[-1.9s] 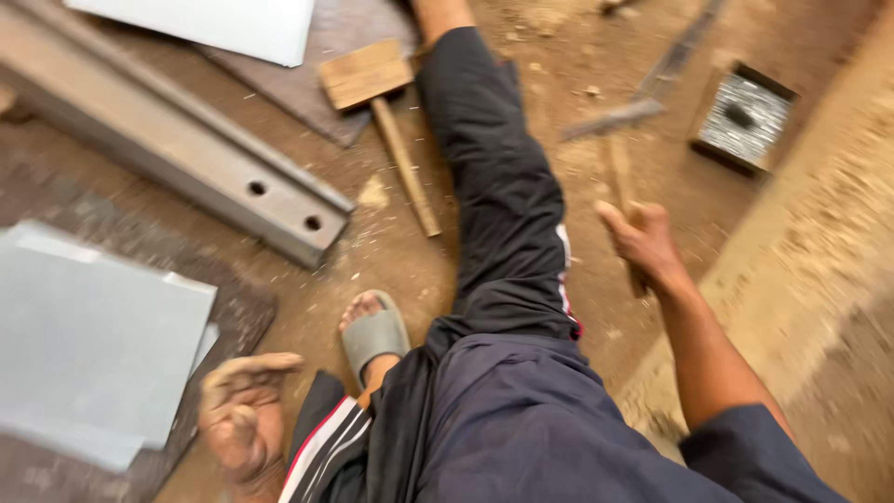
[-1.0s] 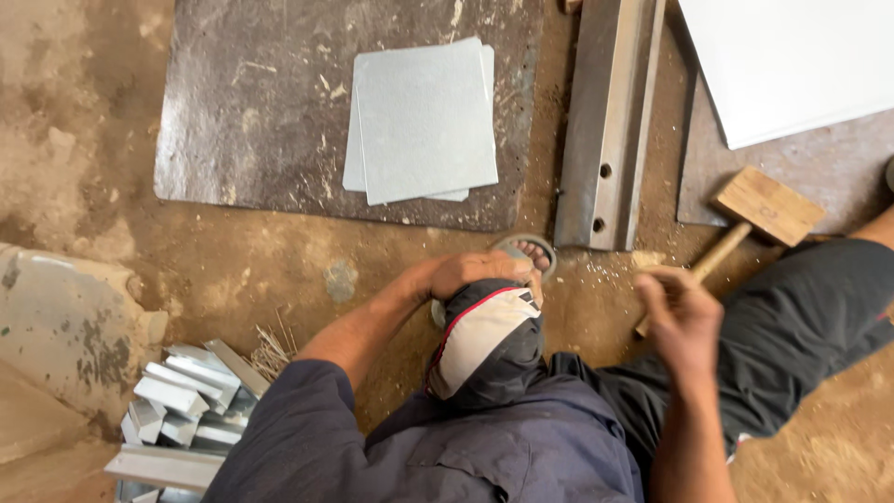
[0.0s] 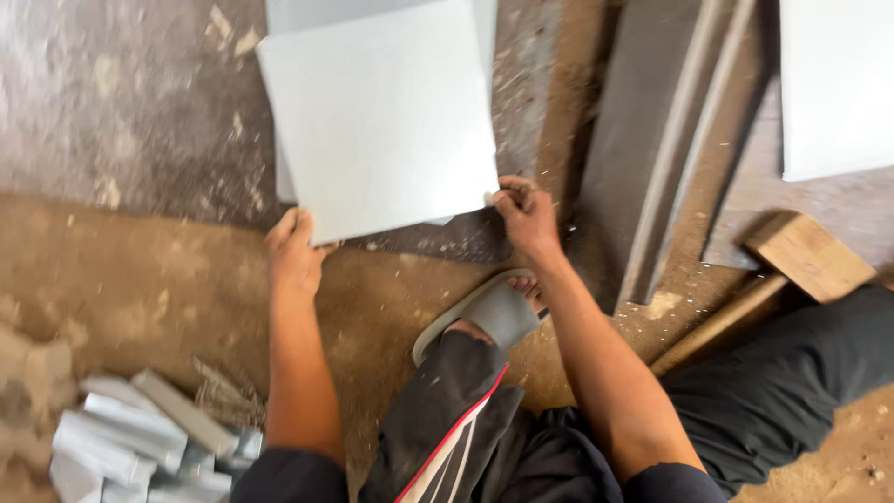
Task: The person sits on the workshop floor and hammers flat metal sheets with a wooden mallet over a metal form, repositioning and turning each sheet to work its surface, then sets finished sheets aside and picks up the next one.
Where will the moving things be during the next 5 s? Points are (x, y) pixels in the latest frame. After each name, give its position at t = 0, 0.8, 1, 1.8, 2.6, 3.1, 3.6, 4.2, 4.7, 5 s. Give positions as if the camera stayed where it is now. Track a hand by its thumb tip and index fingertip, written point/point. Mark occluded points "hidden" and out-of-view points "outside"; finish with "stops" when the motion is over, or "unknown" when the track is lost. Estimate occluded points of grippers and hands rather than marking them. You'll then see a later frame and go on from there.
wooden mallet: (796, 268) (796, 268) (796, 268) (789, 249) (772, 205) (820, 271) (742, 208) (723, 203) (751, 213) (714, 181)
square metal sheet: (381, 123) (558, 132) (537, 124) stops
left hand: (310, 209)/(318, 211) (433, 192)/(440, 190) (406, 191)/(401, 173) (629, 118)/(634, 81) (613, 104)/(635, 63) (617, 101)/(642, 65) (613, 105)/(636, 65) (610, 103)/(632, 64) (615, 103)/(633, 65) (616, 103)/(644, 66)
right hand: (488, 184)/(494, 167) (635, 244)/(651, 223) (614, 227)/(632, 203) (714, 317)/(688, 338) (678, 325)/(657, 345) (685, 346)/(652, 362) (676, 310)/(634, 339) (667, 303)/(664, 335) (716, 321)/(676, 367) (681, 290)/(653, 317)

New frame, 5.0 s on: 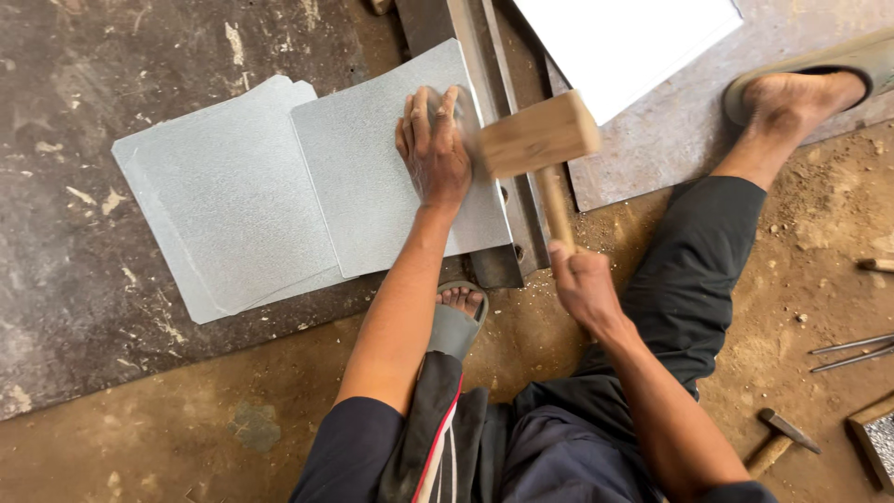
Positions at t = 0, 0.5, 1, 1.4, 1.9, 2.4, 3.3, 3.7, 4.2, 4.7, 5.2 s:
wooden mallet: (542, 151) (615, 95) (581, 74) (584, 79) (649, 177) (616, 174) (572, 131) (611, 197) stops
square metal sheet: (398, 163) (406, 165) (415, 165) (416, 161) (419, 177) (424, 178) (420, 161) (413, 163) (458, 143) (454, 186) (361, 169)
left hand: (448, 124)/(453, 90) (453, 117)/(466, 85) (456, 123)/(467, 87) (457, 119)/(469, 88) (477, 138)/(479, 105) (479, 140)/(482, 101) (475, 146)/(470, 112) (431, 274)/(443, 274) (385, 222)/(397, 222) (351, 199)/(325, 182) (372, 216)/(316, 142)
right hand: (566, 244)/(561, 276) (578, 203)/(569, 226) (582, 168)/(573, 196) (601, 179)/(586, 206) (618, 274)/(601, 293) (616, 263)/(599, 291) (602, 204)/(587, 238) (538, 199)/(551, 205) (512, 250)/(518, 267) (519, 222)/(522, 225) (389, 245)/(381, 204)

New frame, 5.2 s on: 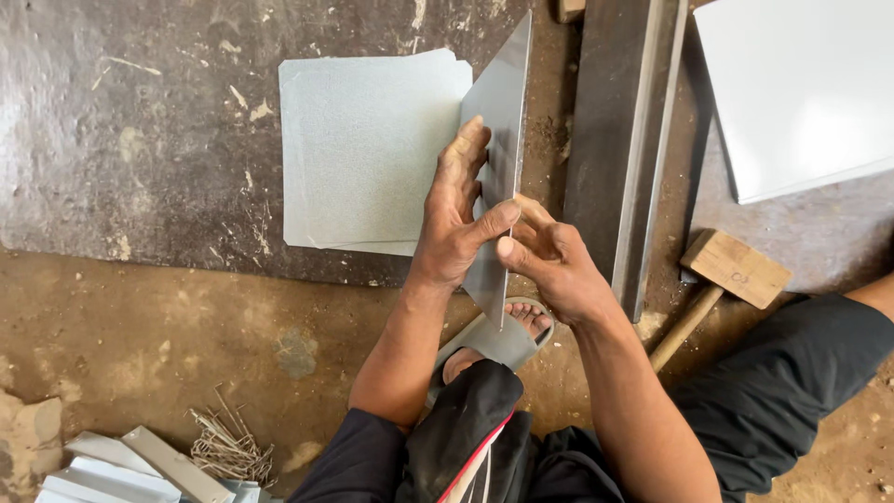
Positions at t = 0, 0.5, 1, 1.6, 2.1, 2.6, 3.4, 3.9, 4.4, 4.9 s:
wooden mallet: (726, 278) (726, 278) (726, 278) (726, 278) (726, 278) (734, 290) (681, 284) (666, 298) (651, 301) (715, 141)
square metal sheet: (496, 161) (493, 148) (378, 183) (368, 159) stops
square metal sheet: hidden (506, 155) (568, 201) (547, 191) (534, 179) (525, 186) (533, 178) stops
left hand: (511, 211)/(474, 122) (494, 217)/(456, 123) (341, 201)/(309, 147) (521, 203)/(509, 148) (590, 239)/(622, 195) (584, 241)/(614, 190) (577, 234)/(612, 186) (575, 232)/(609, 186) (575, 237)/(614, 182) (589, 249)/(627, 187)
right hand: (502, 242)/(501, 201) (492, 247)/(489, 206) (635, 242)/(649, 281) (624, 222)/(627, 259) (645, 242)/(643, 263) (679, 365)/(665, 382) (652, 391)/(639, 410) (652, 390)/(626, 419) (633, 388)/(614, 420) (682, 246)/(657, 281)

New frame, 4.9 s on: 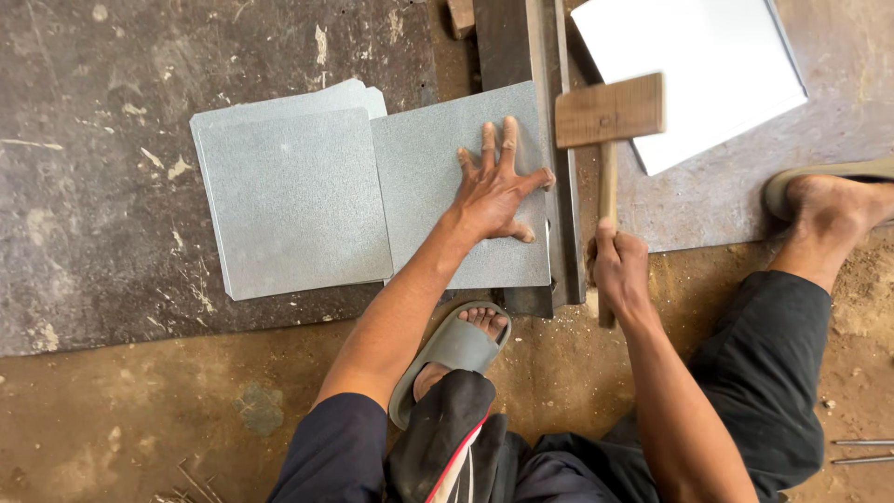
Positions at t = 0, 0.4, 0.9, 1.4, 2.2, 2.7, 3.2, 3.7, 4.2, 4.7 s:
wooden mallet: (609, 126) (585, 79) (616, 95) (645, 89) (699, 145) (723, 227) (727, 226) (701, 155) (653, 132) (618, 104)
left hand: (528, 243)/(548, 179) (532, 245)/(554, 180) (526, 243)/(547, 182) (529, 242)/(551, 181) (526, 167)/(516, 121) (508, 168)/(512, 131) (513, 164)/(522, 130) (513, 166)/(528, 133) stops
right hand: (607, 224)/(593, 260) (604, 207)/(603, 238) (616, 227)/(609, 258) (620, 201)/(614, 229) (621, 251)/(614, 280) (617, 317)/(608, 341) (640, 323)/(617, 342) (647, 260)/(620, 282) (631, 232)/(619, 248) (622, 203)/(608, 224)

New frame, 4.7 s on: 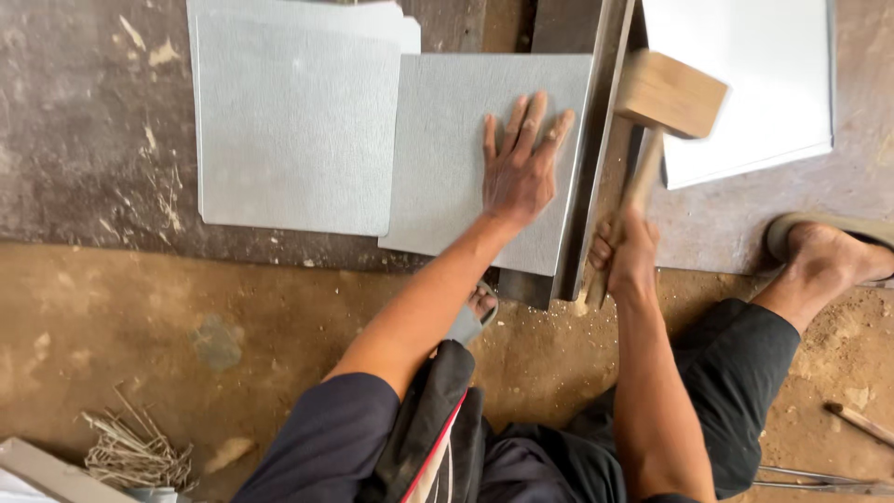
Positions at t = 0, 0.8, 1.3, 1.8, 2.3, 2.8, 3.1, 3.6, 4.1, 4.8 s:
wooden mallet: (666, 109) (711, 242) (688, 269) (644, 265) (644, 265) (644, 265) (644, 265) (644, 265) (644, 265) (636, 265)
square metal sheet: (296, 129) (296, 129) (296, 129) (296, 129) (296, 131) (249, 130) (257, 82) (496, 161) (498, 136) (508, 133)
square metal sheet: (483, 159) (486, 153) (484, 164) (483, 159) (481, 159) (822, 205) (771, 119) (750, 108) stops
left hand: (541, 149)/(568, 116) (544, 146)/(565, 112) (541, 150)/(564, 117) (447, 190)/(444, 159) (288, 175)/(213, 141) (146, 149)/(149, 168) (172, 158)/(187, 173) (380, 176)/(377, 181) (449, 175)/(441, 140) (531, 213)/(565, 160)
right hand: (637, 212)/(617, 229) (650, 323)/(615, 338) (638, 351)/(606, 374) (603, 291)/(624, 278) (539, 224)/(562, 188) (844, 304)/(869, 301) (806, 180)/(857, 158) (567, 226)/(562, 226) (560, 192)/(564, 230) (589, 310)/(606, 318)

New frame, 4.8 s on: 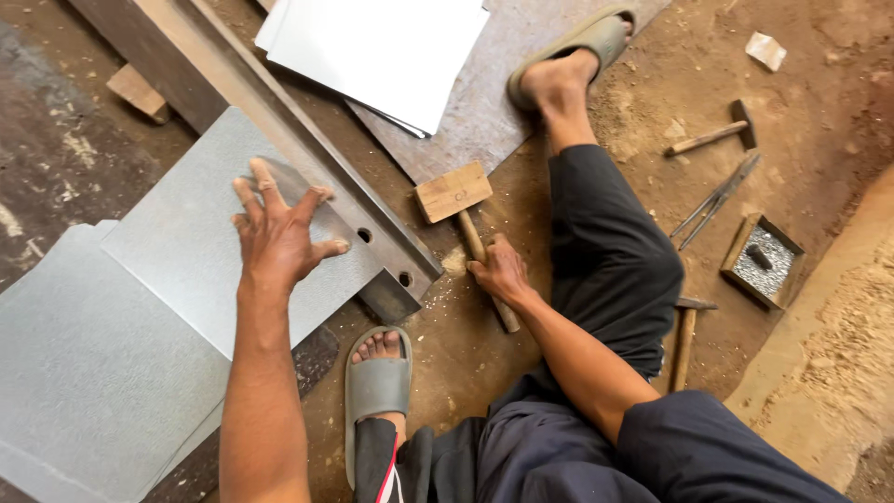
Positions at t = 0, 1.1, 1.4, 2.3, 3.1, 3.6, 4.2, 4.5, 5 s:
wooden mallet: (458, 204) (416, 259) (551, 235) (430, 234) (358, 154) (319, 39) (321, 96) (377, 35) (323, 77)
square metal sheet: (240, 235) (236, 250) (240, 259) (246, 262) (233, 257) stops
right hand: (471, 259)/(488, 252) (477, 313)/(485, 323) (490, 297)/(484, 305) (491, 277)/(497, 307) (409, 205)/(426, 236) (375, 177)/(379, 187) (400, 189)/(416, 214) (412, 168)/(419, 204) (392, 151)/(404, 188)

